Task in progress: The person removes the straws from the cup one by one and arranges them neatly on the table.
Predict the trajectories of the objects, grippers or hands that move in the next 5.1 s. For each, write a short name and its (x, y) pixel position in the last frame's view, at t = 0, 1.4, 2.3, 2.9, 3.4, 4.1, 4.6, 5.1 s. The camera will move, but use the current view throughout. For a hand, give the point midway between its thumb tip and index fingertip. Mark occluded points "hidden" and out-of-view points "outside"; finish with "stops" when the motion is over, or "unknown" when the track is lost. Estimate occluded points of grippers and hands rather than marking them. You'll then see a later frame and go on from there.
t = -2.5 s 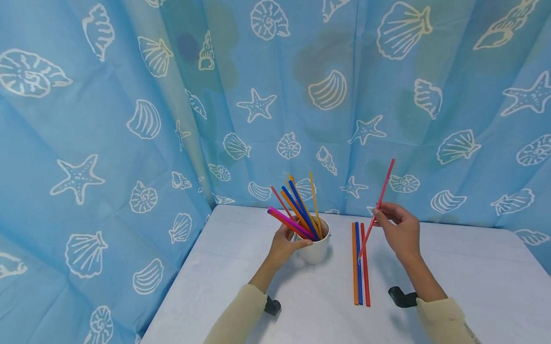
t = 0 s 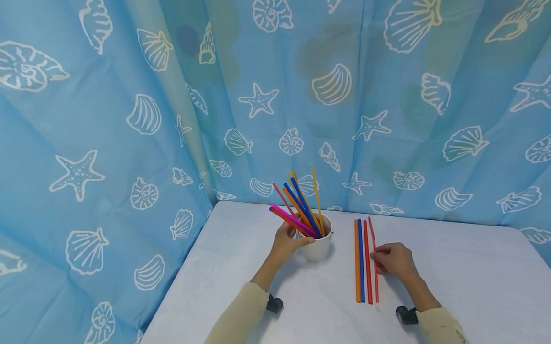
thick red straw: (293, 223) (293, 223) (293, 223) (293, 223) (292, 222) (293, 222) (295, 217) (300, 213)
right hand: (376, 251) (373, 247) (338, 219) (306, 227) (302, 226) (302, 225) (304, 222) (307, 218)

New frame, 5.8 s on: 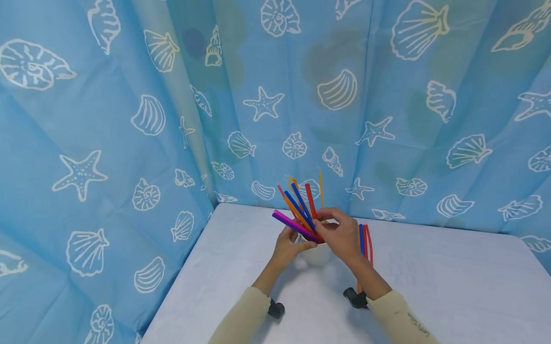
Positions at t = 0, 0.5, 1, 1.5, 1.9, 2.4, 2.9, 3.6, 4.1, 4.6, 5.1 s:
thick red straw: (313, 210) (326, 205) (356, 191) (378, 206) (390, 224) (388, 246) (386, 260) (384, 269) stops
right hand: (316, 215) (329, 207) (356, 194) (379, 203) (391, 216) (389, 232) (386, 246) (383, 256) (383, 254) (384, 242) (367, 227)

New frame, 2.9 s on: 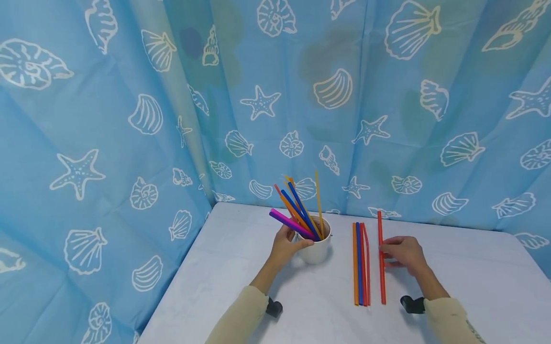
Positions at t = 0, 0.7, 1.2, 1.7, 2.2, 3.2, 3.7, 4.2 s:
right hand: (383, 243) (379, 253) (380, 252) (380, 239) (363, 225) (312, 220) (306, 224) (302, 224)

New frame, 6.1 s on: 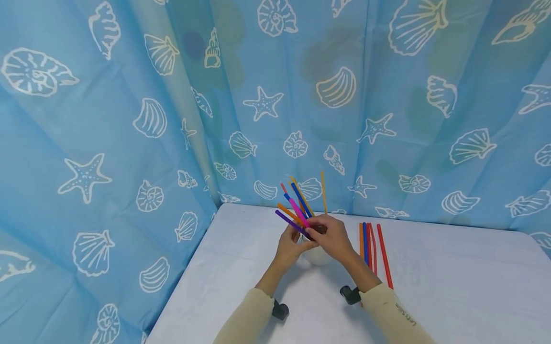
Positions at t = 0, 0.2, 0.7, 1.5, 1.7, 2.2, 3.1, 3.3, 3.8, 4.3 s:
pink straw: (302, 217) (303, 214) (317, 209) (366, 194) (383, 199) (401, 219) (400, 257) (398, 262) (392, 265) (388, 267)
right hand: (309, 225) (309, 222) (319, 209) (363, 195) (380, 197) (399, 210) (398, 244) (397, 248) (393, 253) (389, 254)

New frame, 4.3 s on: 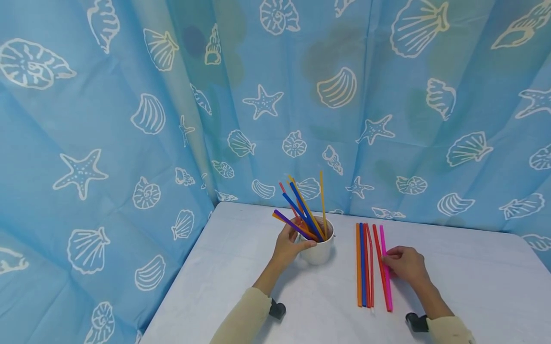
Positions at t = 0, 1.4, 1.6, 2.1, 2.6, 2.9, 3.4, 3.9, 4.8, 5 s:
thick red straw: (382, 268) (376, 268) (374, 267) (371, 264) stops
right hand: (385, 255) (382, 256) (381, 255) (382, 254) (384, 246) (378, 237) (351, 221) (325, 221) (305, 230) (304, 230)

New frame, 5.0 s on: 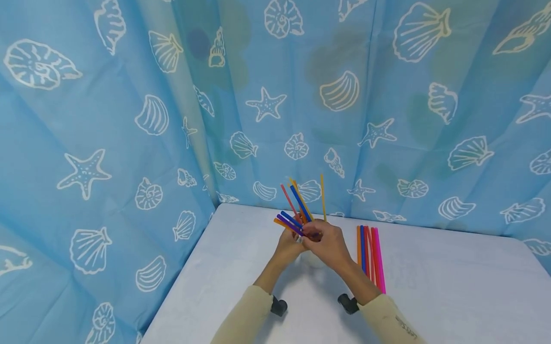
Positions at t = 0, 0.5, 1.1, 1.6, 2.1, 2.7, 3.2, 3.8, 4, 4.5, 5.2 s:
purple straw: (294, 228) (295, 229) (297, 224) (298, 223) (299, 218) (318, 207) (340, 198) (387, 204) (394, 214) (398, 232) (393, 260)
right hand: (305, 232) (305, 231) (304, 230) (304, 228) (306, 225) (321, 209) (340, 200) (386, 202) (394, 209) (399, 223) (393, 245)

